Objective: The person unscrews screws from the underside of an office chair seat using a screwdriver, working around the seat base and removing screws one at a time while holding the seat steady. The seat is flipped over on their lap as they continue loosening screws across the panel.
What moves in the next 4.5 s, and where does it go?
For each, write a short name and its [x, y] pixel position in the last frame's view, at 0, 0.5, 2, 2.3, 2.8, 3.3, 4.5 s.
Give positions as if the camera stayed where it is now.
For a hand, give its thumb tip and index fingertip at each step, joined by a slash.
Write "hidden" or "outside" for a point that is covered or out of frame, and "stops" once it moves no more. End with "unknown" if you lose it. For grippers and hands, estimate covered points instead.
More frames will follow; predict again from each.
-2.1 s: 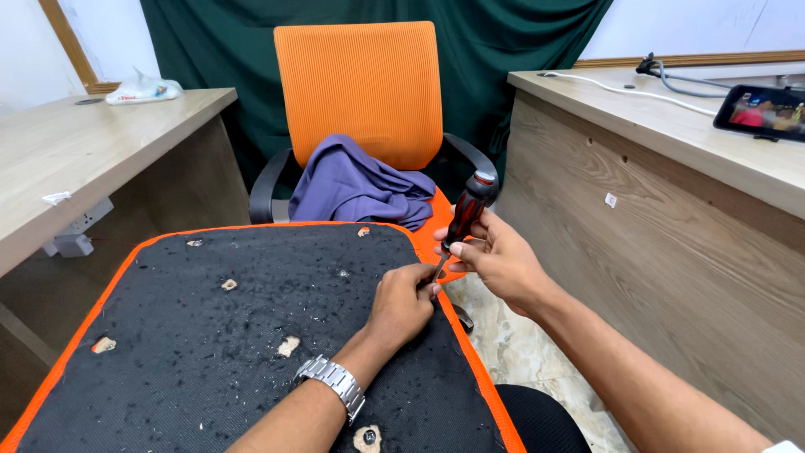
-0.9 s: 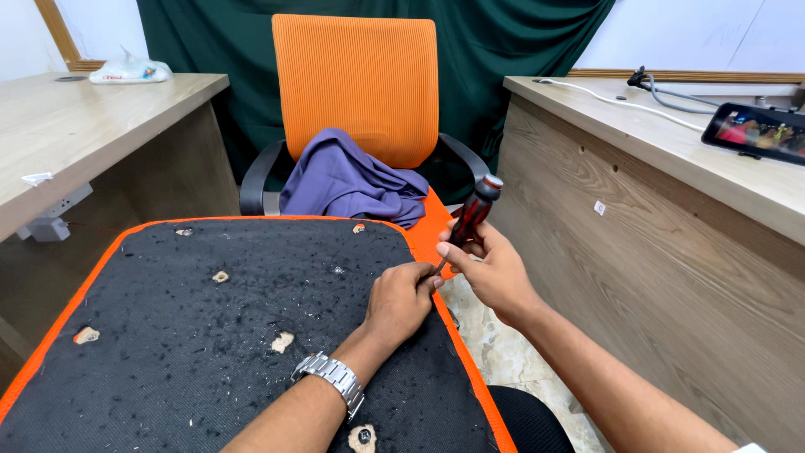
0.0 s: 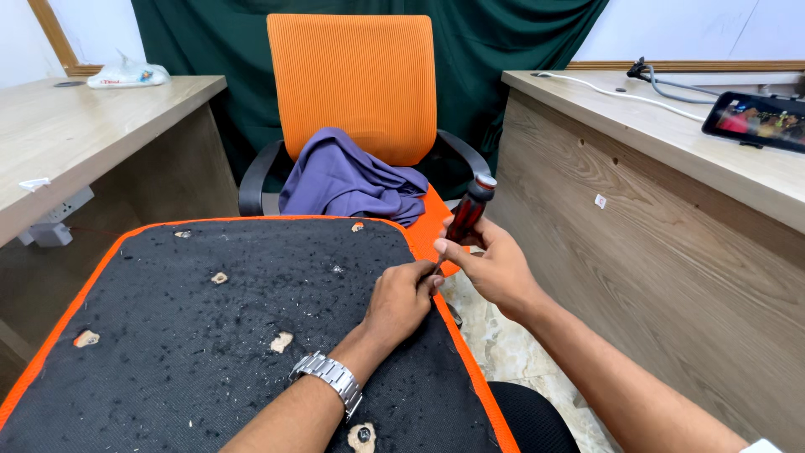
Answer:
left hand: [437, 275]/[436, 276] [431, 281]/[436, 278] [437, 278]/[435, 264] [431, 275]/[437, 269] [435, 274]/[433, 270] [436, 278]/[433, 272] [435, 291]/[447, 275]
right hand: [441, 245]/[446, 226] [445, 243]/[464, 201] [443, 246]/[447, 222] [446, 246]/[448, 213] [439, 249]/[441, 223] [444, 249]/[445, 220] [355, 335]/[357, 314]

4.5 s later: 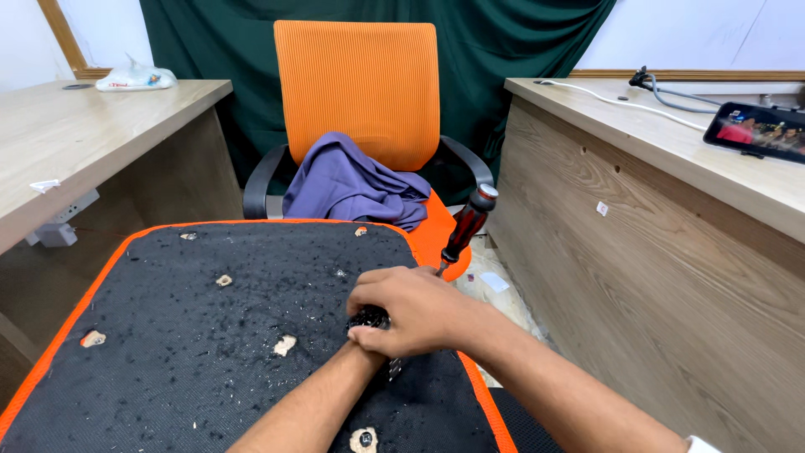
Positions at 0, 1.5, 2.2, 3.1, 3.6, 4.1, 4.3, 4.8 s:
red and black screwdriver: [458, 242] [448, 241] [484, 223] [455, 289] [516, 280] [477, 221] [386, 222] [342, 225]
black chair seat panel with orange trim: [260, 341] [262, 343] [260, 341] [284, 333] [375, 327] [400, 319] [408, 317] [398, 312]
left hand: [439, 297]/[450, 281] [424, 301]/[425, 295] [422, 304]/[425, 287] [283, 272]/[227, 249] [270, 288]/[245, 293] [277, 293]/[257, 269] [277, 302]/[274, 269] [271, 309]/[282, 269]
right hand: [360, 339]/[361, 319] [443, 257]/[441, 229] [469, 221]/[473, 211] [420, 275]/[438, 281] [482, 269]/[498, 273] [466, 236]/[483, 242] [361, 209]/[375, 225] [320, 220]/[334, 220]

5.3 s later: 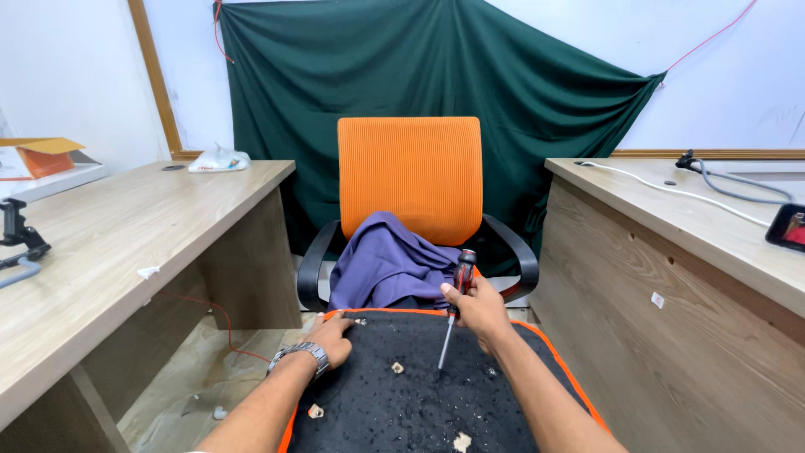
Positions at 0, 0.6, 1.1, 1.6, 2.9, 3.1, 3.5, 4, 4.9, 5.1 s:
red and black screwdriver: [457, 301] [488, 301] [558, 376] [573, 391] [494, 317] [489, 324] [482, 326] stops
black chair seat panel with orange trim: [447, 400] [441, 399] [434, 399] [429, 379] [388, 408] [389, 407] [378, 414] [373, 412] [362, 420] [358, 422]
left hand: [344, 346]/[352, 320] [352, 328]/[354, 315] [332, 340]/[297, 308] [322, 327]/[308, 320] [446, 381]/[450, 378] [447, 381]/[451, 375] [451, 378]/[453, 370] stops
right hand: [446, 286]/[454, 286] [479, 282]/[489, 291] [538, 346]/[540, 361] [561, 353]/[559, 365] [495, 302]/[496, 301] [484, 310]/[490, 298] [474, 318]/[483, 303] [481, 316]/[490, 300] [467, 326]/[487, 292] [468, 324]/[485, 296]

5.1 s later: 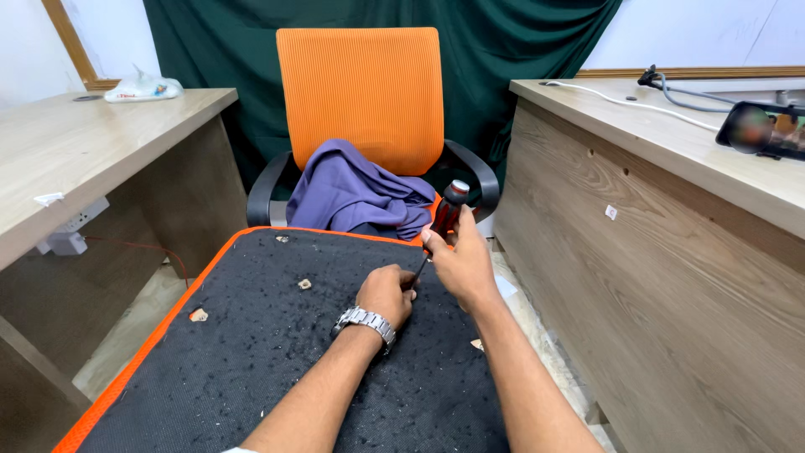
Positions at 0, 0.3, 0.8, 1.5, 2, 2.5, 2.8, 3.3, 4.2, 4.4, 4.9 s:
right hand: [423, 234]/[441, 205] [423, 237]/[435, 220] [421, 245]/[437, 230] [428, 242]/[436, 227] [436, 241]/[443, 226] [432, 240]/[439, 231] [430, 242]/[442, 235] [429, 242]/[445, 236] [433, 241]/[445, 230] stops

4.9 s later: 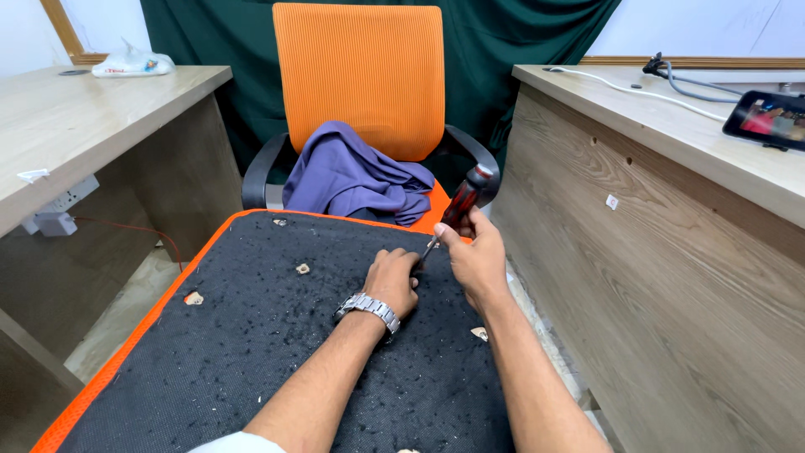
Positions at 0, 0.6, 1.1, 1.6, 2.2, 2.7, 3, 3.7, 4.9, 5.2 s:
left hand: [410, 282]/[418, 270] [413, 278]/[418, 268] [409, 281]/[417, 266] [409, 279]/[416, 269] [412, 281]/[416, 272] [415, 279]/[414, 271] [412, 279]/[414, 270] [415, 256]/[405, 258] [402, 279]/[413, 261] [399, 271]/[411, 262]

